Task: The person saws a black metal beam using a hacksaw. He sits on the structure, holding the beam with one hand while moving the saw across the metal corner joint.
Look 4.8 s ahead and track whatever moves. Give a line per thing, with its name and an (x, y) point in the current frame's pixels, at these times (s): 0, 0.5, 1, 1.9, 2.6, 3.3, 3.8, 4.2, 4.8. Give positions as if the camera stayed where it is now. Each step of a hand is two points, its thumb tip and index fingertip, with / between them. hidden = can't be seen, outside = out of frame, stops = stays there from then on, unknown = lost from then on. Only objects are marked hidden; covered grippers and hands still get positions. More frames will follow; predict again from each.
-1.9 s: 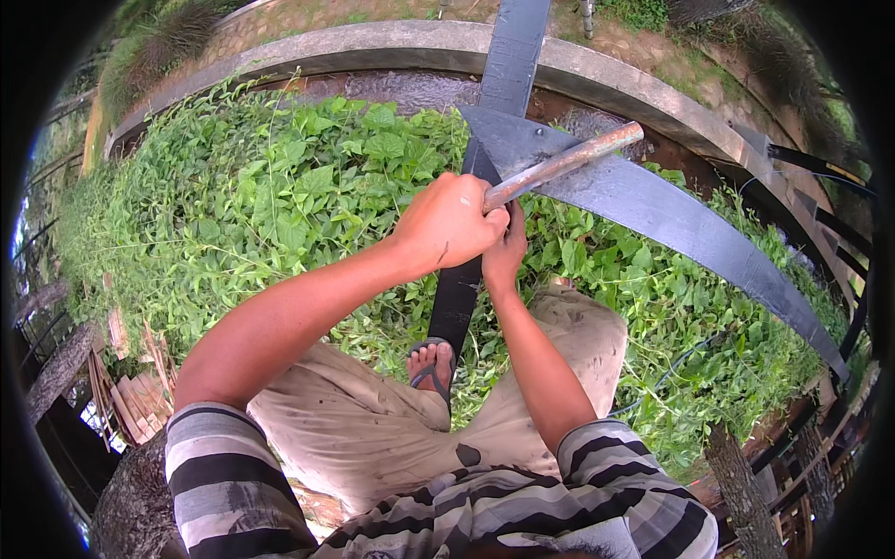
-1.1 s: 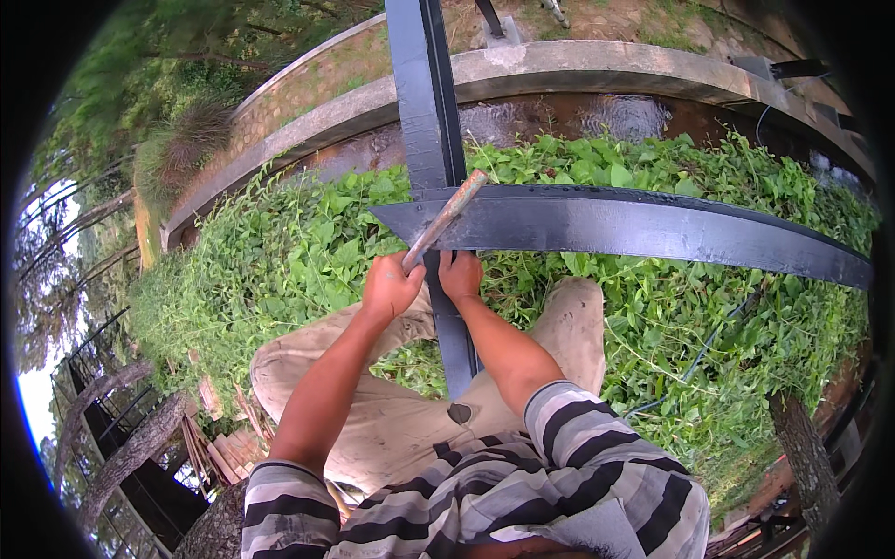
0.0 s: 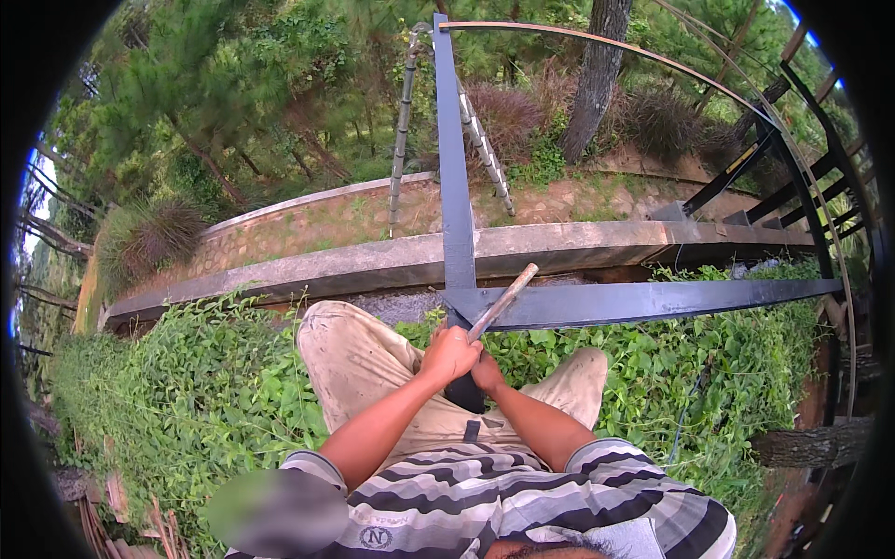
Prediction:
rusty metal rod: (502, 303) (524, 300) (516, 297) (504, 291) (506, 315) (501, 295) (516, 308) (523, 318) (524, 304)
long black steel beam with a mitred end: (657, 299) (657, 299) (657, 299) (657, 299) (679, 293) (683, 282) (652, 292) (652, 295) (645, 290)
left hand: (478, 344)/(460, 348) (498, 337)/(485, 339) (489, 337)/(476, 341) (478, 331)/(463, 339) (485, 353)/(471, 361) (483, 337)/(469, 346) (498, 353)/(479, 365) (497, 366)/(484, 374) (496, 350)/(482, 361)
right hand: (471, 349)/(473, 355) (483, 345)/(480, 340) (476, 340)/(486, 330) (588, 322)/(571, 315) (600, 316)/(587, 317) (597, 297)/(581, 304) (611, 303)/(600, 305) (613, 301)/(599, 305) (602, 296)/(593, 307)

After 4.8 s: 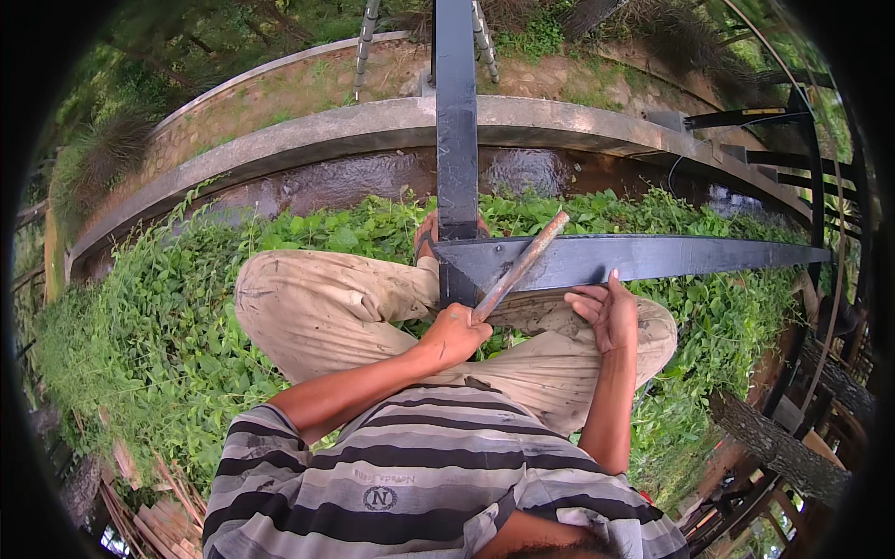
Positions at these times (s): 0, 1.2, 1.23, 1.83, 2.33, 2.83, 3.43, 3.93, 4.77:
rusty metal rod: (520, 268) (526, 151) (526, 140) (499, 69) (491, 61) stops
long black steel beam with a mitred end: (654, 256) (667, 183) (668, 176) (660, 136) (680, 136) (676, 131) (674, 125) stops
left hand: (484, 327)/(467, 339) (486, 210)/(468, 223) (487, 199)/(469, 212) (465, 110)/(449, 117) (456, 105)/(437, 110) stops
right hand: (613, 269)/(598, 272) (600, 110)/(616, 140) (601, 103)/(616, 131) (580, 44)/(592, 71) (582, 43)/(587, 67) (585, 42)/(586, 64) stops

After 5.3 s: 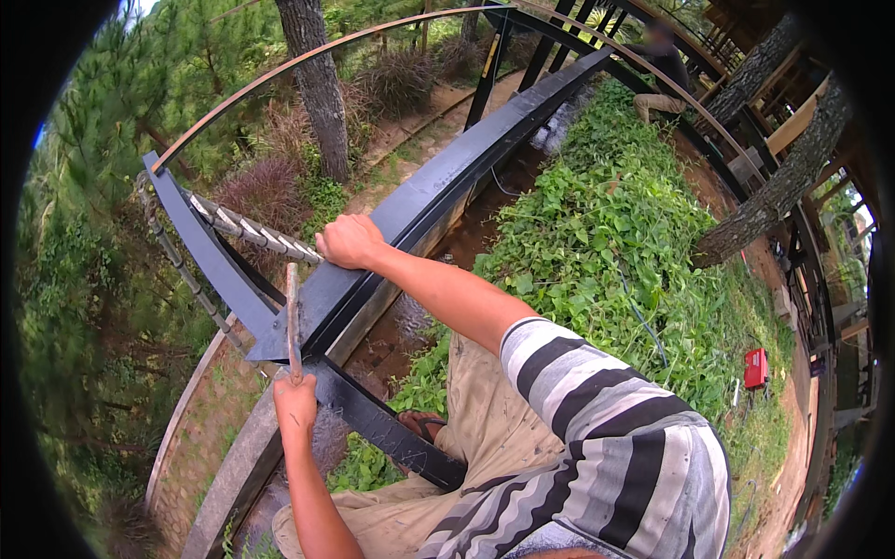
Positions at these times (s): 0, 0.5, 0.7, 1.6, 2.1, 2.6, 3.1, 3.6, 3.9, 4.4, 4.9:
rusty metal rod: (294, 321) (292, 323) (295, 321) (296, 317) (294, 317) (293, 316) (297, 317) (294, 319) (292, 313) (317, 330) (317, 329)
long black steel beam with a mitred end: (438, 179) (432, 180) (434, 179) (415, 205) (413, 204) (407, 208) (411, 205) (427, 187) (428, 179) (355, 249) (379, 218)
left hand: (309, 379)/(306, 394) (308, 379)/(306, 394) (311, 377)/(308, 392) (314, 368)/(314, 384) (311, 371)/(310, 387) (313, 367)/(310, 378) (316, 369)/(313, 382) (311, 374)/(310, 388) (308, 365)/(307, 377) (332, 389)/(331, 406) (329, 385)/(330, 399)
right hand: (318, 237)/(339, 246) (317, 237)/(337, 246) (320, 235)/(340, 244) (321, 229)/(338, 232) (317, 232)/(334, 235) (318, 232)/(338, 236) (319, 234)/(340, 238) (317, 237)/(336, 244) (316, 231)/(334, 238) (329, 243)/(358, 246) (329, 245)/(356, 250)

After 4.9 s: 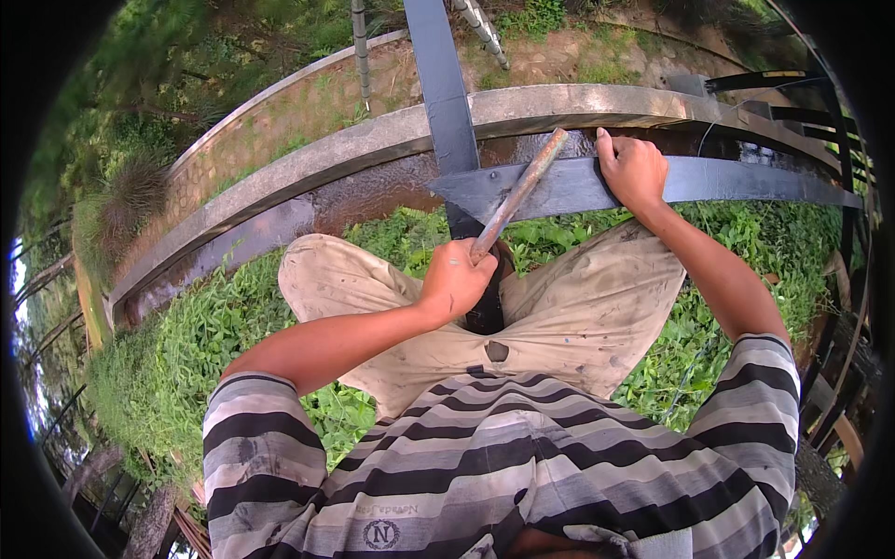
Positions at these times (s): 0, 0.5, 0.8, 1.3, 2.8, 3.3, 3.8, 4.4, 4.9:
rusty metal rod: (519, 193) (512, 161) (515, 158) (531, 182) (503, 51) (480, 36) (484, 33) (449, 57) (469, 41)
long black steel beam with a mitred end: (671, 179) (695, 183) (692, 180) (685, 182) (667, 57) (678, 64) (683, 70) (653, 57) (631, 58)
left hand: (489, 257)/(476, 264) (487, 233)/(472, 238) (488, 230)/(473, 235) (507, 249)/(491, 263) (470, 96)/(451, 106) (458, 82)/(437, 89) (454, 85)/(441, 83) (368, 130)/(342, 110) (471, 430)/(473, 428)
right hand: (599, 131)/(613, 156) (593, 118)/(610, 138) (596, 117)/(611, 134) (606, 127)/(620, 148) (579, 9)/(595, 30) outside/(581, 16) outside/(580, 17) outside/(574, 13) outside

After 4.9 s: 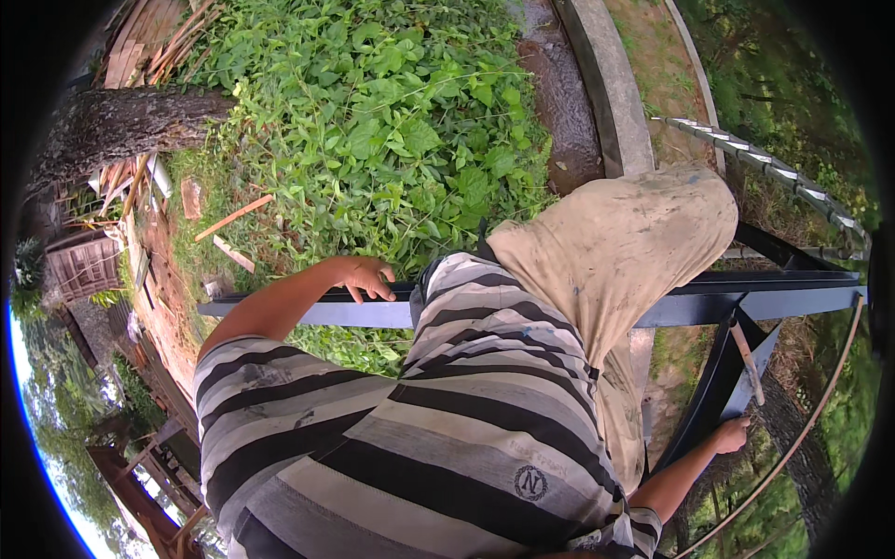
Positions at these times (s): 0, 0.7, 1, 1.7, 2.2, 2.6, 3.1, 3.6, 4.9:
rusty metal rod: (747, 362) (747, 362) (747, 362) (747, 362) (747, 362) (753, 373) (737, 367) (741, 361) (731, 295)
long black steel beam with a mitred end: (695, 426) (704, 423) (706, 419) (687, 467) (685, 472) (700, 468) (707, 463) (697, 469) (661, 485)
left hand: (393, 294)/(388, 289) (424, 283)/(419, 281) (425, 269)/(424, 271) (417, 231)/(418, 232) (779, 226)/(776, 225) (727, 348)/(726, 329) (710, 338)/(704, 325) (717, 327)/(709, 310) (693, 266)/(693, 245)
right hand: (750, 418)/(735, 426) (752, 416)/(738, 425) (752, 414)/(739, 423) (747, 412)/(736, 414) (746, 413)/(733, 413) (745, 412)/(729, 414) (733, 413)/(715, 415) (738, 410)/(721, 410) (736, 398)/(720, 397)

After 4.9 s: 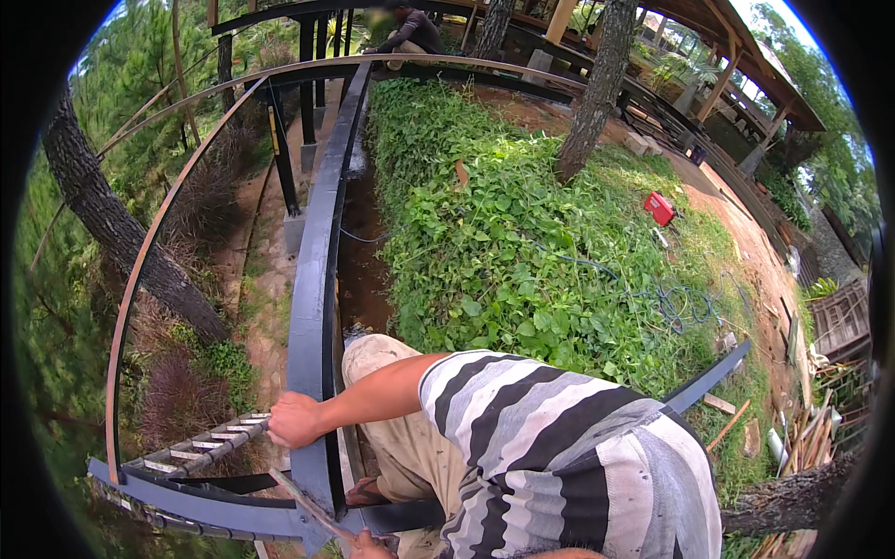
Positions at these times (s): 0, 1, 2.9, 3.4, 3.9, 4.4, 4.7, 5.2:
long black steel beam with a mitred end: (316, 273) (308, 267) (294, 362) (295, 362) (295, 356) (297, 356) (296, 355) (290, 346)
left hand: (366, 525)/(363, 533) (354, 533)/(363, 543) (379, 521)/(383, 537) stops
right hand: (280, 435)/(298, 427) (270, 443)/(284, 438) (275, 387)/(276, 391) (269, 409)/(281, 395) (277, 422)/(302, 401) (277, 421)/(300, 401) (277, 420)/(297, 401) (273, 416)/(293, 399)

